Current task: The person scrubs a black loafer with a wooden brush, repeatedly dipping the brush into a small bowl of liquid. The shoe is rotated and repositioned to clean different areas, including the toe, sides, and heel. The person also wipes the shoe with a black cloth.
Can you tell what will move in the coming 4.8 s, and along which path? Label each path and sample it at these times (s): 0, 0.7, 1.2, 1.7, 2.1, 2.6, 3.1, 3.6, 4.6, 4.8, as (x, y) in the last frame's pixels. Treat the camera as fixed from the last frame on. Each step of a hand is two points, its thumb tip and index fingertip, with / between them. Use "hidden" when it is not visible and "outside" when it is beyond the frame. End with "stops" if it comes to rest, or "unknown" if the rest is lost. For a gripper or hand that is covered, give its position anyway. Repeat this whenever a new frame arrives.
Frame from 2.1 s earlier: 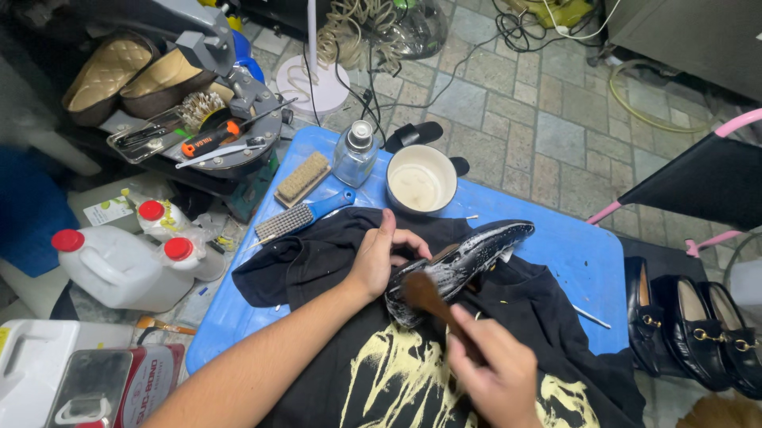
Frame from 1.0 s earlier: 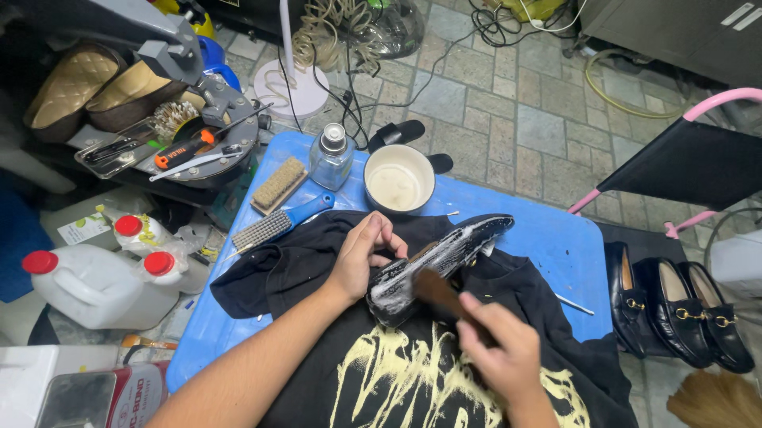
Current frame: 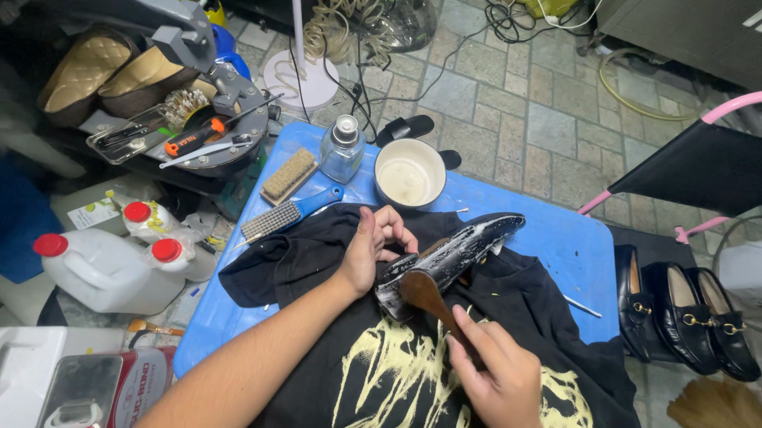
black leather loafer: (446, 258) (447, 258) (450, 257) (449, 259) (450, 259) (445, 254) (447, 255) (447, 254) (449, 263) (458, 272)
dark wooden handled brush: (443, 314) (454, 323) (494, 286) (513, 271) (498, 269) (501, 262) (525, 248) (529, 245) (448, 380) (451, 379)
left hand: (357, 207)/(395, 235) (370, 210)/(402, 239) (388, 230)/(418, 250) (389, 220)/(417, 253) (402, 232)/(415, 251) (398, 227)/(413, 246) (400, 227)/(415, 247) (391, 223)/(414, 245) (403, 236)/(415, 254) (409, 250)/(416, 264)
right hand: (442, 342)/(449, 307) (467, 339)/(472, 313) (496, 302)/(503, 279) (515, 291)/(527, 271) (495, 289)/(506, 272) (496, 282)/(508, 269) (523, 267)/(519, 253) (526, 265)/(522, 251) (466, 396)/(459, 363) (566, 375)/(574, 348)

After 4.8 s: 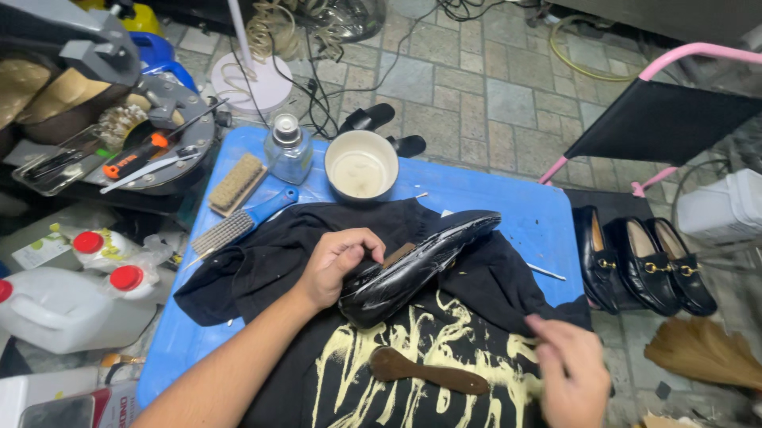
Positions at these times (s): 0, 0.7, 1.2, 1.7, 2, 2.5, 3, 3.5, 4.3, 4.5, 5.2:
black leather loafer: (413, 265) (410, 259) (413, 270) (415, 267) (409, 267) (403, 266) (397, 270) (401, 268) (399, 261) (403, 260) (414, 238)
black T-shirt with yellow print: (386, 335) (397, 330) (404, 333) (395, 331) (395, 332) (390, 335) (383, 337) (383, 336) (381, 335) (380, 335) (360, 341)
left hand: (359, 250)/(373, 262) (355, 236)/(370, 256) (357, 251)/(370, 266) (352, 234)/(374, 262) (343, 229)/(368, 260) (344, 227)/(367, 255) (347, 228)/(371, 257) (353, 230)/(372, 258) (347, 224)/(369, 251) (341, 223)/(372, 253) (321, 222)/(364, 248)
right hand: (533, 353)/(539, 326) (599, 328)/(583, 338) (603, 263)/(598, 263) (494, 247)/(506, 227) (520, 247)/(537, 232) (464, 240)/(475, 205) (429, 269)/(426, 239) (435, 258)/(442, 234) (443, 267)/(443, 255) (449, 252)/(449, 238) (380, 316)/(361, 294)

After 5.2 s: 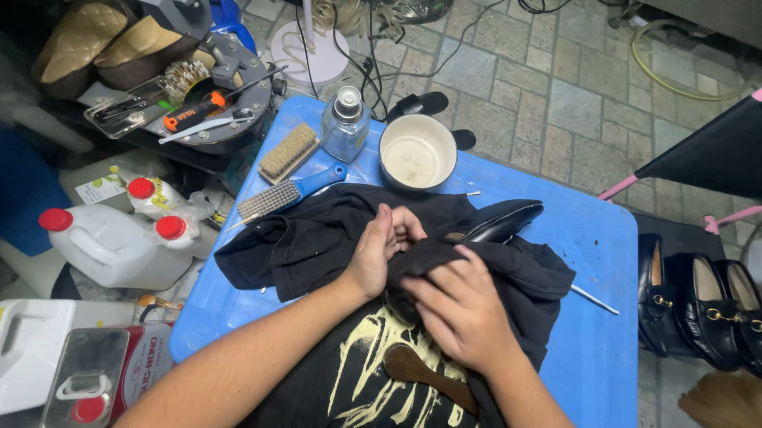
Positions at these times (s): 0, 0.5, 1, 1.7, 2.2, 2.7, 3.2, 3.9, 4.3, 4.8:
black leather loafer: (470, 233) (466, 247) (452, 262) (459, 247) (468, 244) (466, 243) (466, 244) (463, 264) (462, 264) (467, 255)
black T-shirt with yellow print: (399, 329) (384, 329) (412, 330) (415, 330) (416, 331) (414, 332) (395, 331) (418, 331) (423, 324) (430, 321)
left hand: (375, 202)/(414, 236) (383, 206)/(423, 243) (408, 241)/(423, 233) (396, 212)/(421, 229) (403, 208)/(418, 228) (389, 195)/(413, 222) (393, 197)/(414, 224) (436, 235)/(429, 234) (424, 270)/(421, 250) (437, 300)/(456, 257)
right hand: (426, 308)/(410, 283) (400, 342)/(383, 328) (463, 274)/(467, 255) (465, 293)/(447, 279) (456, 302)/(441, 291) (436, 314)/(424, 298) (418, 320)/(400, 308) (507, 250)/(513, 235) (587, 238)/(603, 227) (575, 249)/(615, 222)

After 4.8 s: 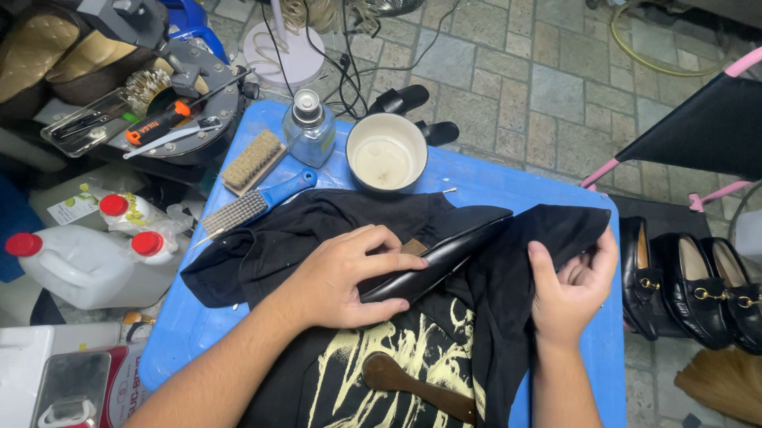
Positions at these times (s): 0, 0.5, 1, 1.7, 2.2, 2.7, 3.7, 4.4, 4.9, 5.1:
black leather loafer: (431, 262) (436, 261) (445, 263) (447, 262) (447, 263) (447, 263) (420, 246) (474, 254) (420, 265) (410, 265)
left hand: (402, 311)/(419, 265) (404, 313)/(409, 273) (416, 315)/(417, 276) (420, 316)/(413, 285) (419, 318)/(412, 288) (419, 319)/(412, 289) (371, 280)/(403, 235) (483, 274)/(475, 229) (440, 230)/(450, 225) (388, 255)/(401, 232)
right hand: (546, 248)/(584, 218) (564, 265)/(576, 253) (474, 267)/(478, 258) (453, 282)/(462, 273) (453, 286)/(459, 276) (451, 284)/(458, 272) (473, 262)/(527, 211) (483, 274)/(507, 239) (495, 265)/(496, 236) (499, 260)/(497, 235)

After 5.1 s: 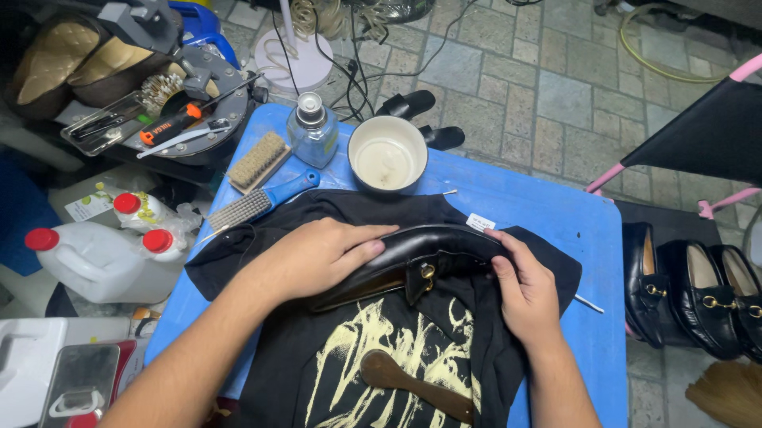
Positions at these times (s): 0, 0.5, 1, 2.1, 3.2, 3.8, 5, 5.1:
black leather loafer: (405, 262) (390, 236) (375, 252) (378, 256) (395, 253) stops
dark wooden handled brush: (414, 384) (414, 384) (469, 326) (403, 154) (495, 259) (508, 269) (480, 270) (490, 278)
left hand: (382, 251)/(397, 230) (378, 282)/(371, 219) (350, 262)/(373, 224) (333, 275)/(356, 227) (319, 261)/(365, 222) stops
right hand: (493, 259)/(492, 234) (462, 346)/(478, 330) (474, 345)/(474, 320) (418, 173)/(421, 152) (491, 272)/(491, 246) (511, 287)/(511, 260) (492, 292)/(490, 271) (507, 298)/(504, 277)

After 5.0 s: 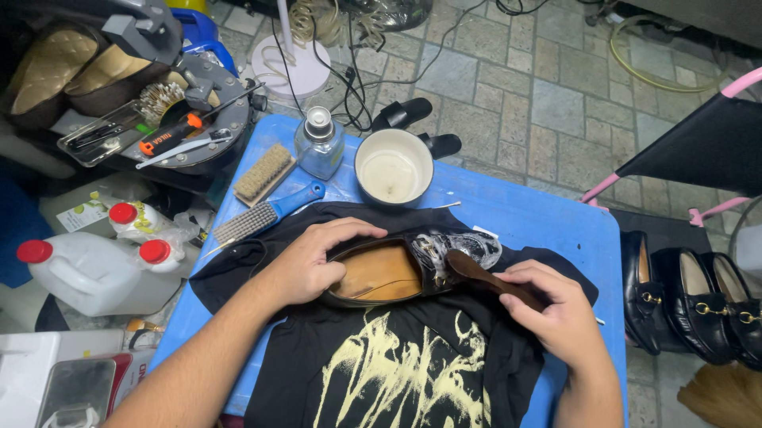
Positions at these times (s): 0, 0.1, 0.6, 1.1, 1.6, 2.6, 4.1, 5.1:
dark wooden handled brush: (493, 281) (501, 287) (450, 258) (481, 282) (467, 297) (502, 288) (487, 264) (488, 291)
right hand: (505, 302)/(503, 281) (518, 307)/(515, 287) (472, 281)/(475, 255) (485, 296)/(480, 271) (487, 310)/(484, 287) (509, 301)/(508, 279) (493, 279)/(489, 256) (488, 303)/(486, 278)

